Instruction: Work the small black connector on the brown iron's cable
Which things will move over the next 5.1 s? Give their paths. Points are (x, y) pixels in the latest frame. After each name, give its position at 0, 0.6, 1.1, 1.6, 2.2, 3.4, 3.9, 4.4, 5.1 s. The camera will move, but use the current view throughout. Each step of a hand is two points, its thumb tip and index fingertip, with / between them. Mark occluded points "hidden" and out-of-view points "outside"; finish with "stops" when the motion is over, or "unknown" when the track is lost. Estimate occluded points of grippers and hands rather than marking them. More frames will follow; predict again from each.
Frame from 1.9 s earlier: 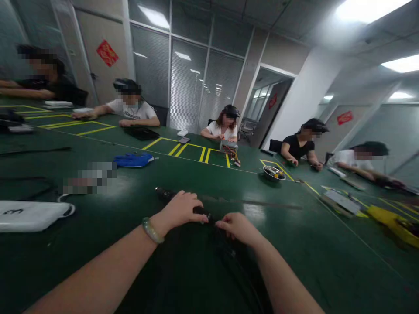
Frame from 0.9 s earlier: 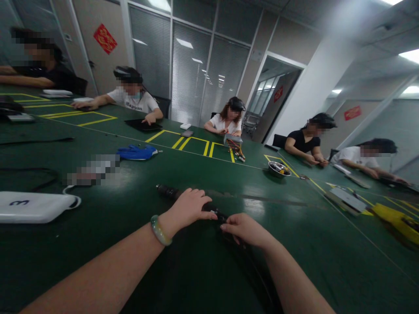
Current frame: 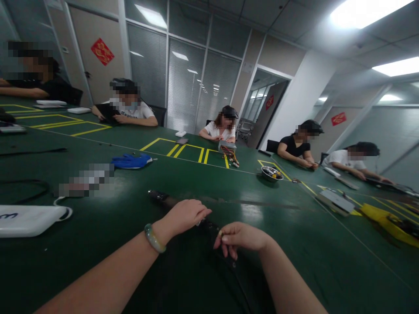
left hand: (210, 212)/(207, 216) (205, 226)/(211, 215) (205, 225)/(211, 222) (206, 225)/(209, 222) (207, 222)/(210, 218) stops
right hand: (222, 239)/(216, 247) (225, 216)/(217, 214) (216, 250)/(208, 251) (224, 237)/(215, 242) (222, 210)/(222, 211) (208, 244)/(206, 243) (219, 239)/(216, 237) (216, 219)/(215, 220) (214, 227)/(215, 225)

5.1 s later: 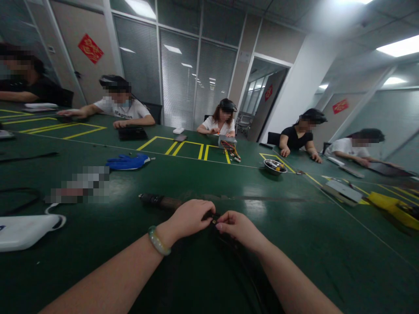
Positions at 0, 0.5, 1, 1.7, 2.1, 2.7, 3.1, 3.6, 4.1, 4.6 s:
brown and black iron with cable: (175, 206) (175, 206) (176, 205) (176, 205) (176, 206) (175, 206) (175, 206) (257, 209) (302, 219) (353, 229)
left hand: (211, 219)/(214, 213) (211, 220)/(214, 216) (212, 219)/(214, 214) (213, 220)/(214, 216) (213, 220)/(213, 218) (213, 219)/(215, 218) (211, 214)/(222, 209) (211, 213)/(222, 207) (213, 218)/(223, 213) (212, 217)/(223, 214)
right hand: (218, 227)/(219, 224) (221, 231)/(222, 233) (221, 220)/(223, 221) (219, 221)/(221, 221) (218, 221)/(220, 221) (217, 219)/(215, 213) (218, 218)/(218, 215) (302, 226)/(300, 223) unknown

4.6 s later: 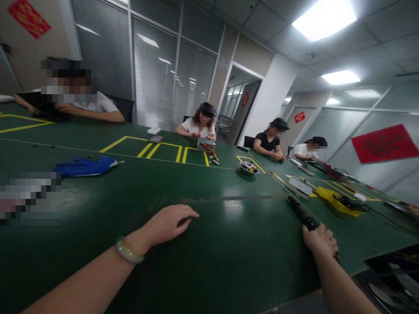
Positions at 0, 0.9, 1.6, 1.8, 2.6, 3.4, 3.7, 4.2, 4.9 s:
brown and black iron with cable: (305, 217) (267, 212) (160, 207) stops
left hand: (189, 221)/(200, 216) (192, 213)/(190, 217) (183, 213)/(190, 204) (181, 211)/(188, 203) (187, 208)/(185, 210) (187, 206)/(182, 209) (186, 206)/(182, 207) (191, 222)/(194, 215) (191, 221)/(194, 218)
right hand: (306, 224)/(323, 226) (285, 229)/(285, 222) (173, 224)/(181, 206) (186, 223)/(191, 207) (210, 239)/(206, 233) (204, 236)/(200, 232) (205, 228)/(204, 230) (189, 227)/(191, 232) (200, 220)/(202, 219)

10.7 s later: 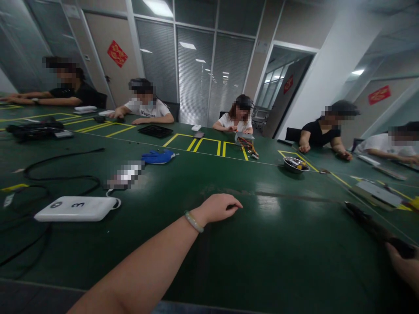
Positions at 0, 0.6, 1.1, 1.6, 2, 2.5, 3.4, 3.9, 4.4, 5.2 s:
brown and black iron with cable: hidden hidden (225, 199) (203, 196) (201, 196) (203, 197) (204, 202) stops
left hand: (238, 209)/(244, 208) (240, 206)/(246, 204) (239, 201)/(243, 194) (230, 189)/(229, 189) (231, 192)/(228, 196) (231, 197)/(230, 199) (237, 217)/(237, 213) stops

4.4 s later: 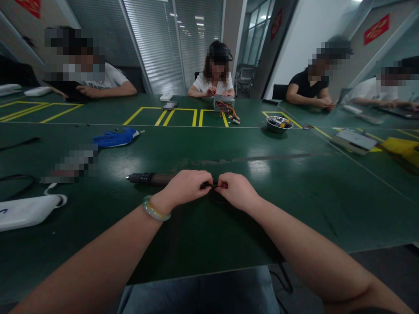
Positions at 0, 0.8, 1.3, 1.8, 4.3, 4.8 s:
left hand: (210, 188)/(211, 184) (210, 188)/(211, 187) (209, 188)/(210, 185) (203, 181)/(214, 177) (206, 181)/(213, 182) (207, 179)/(214, 177)
right hand: (218, 189)/(221, 190) (216, 190)/(219, 191) (213, 187)/(213, 179) (215, 182)/(218, 180) unknown

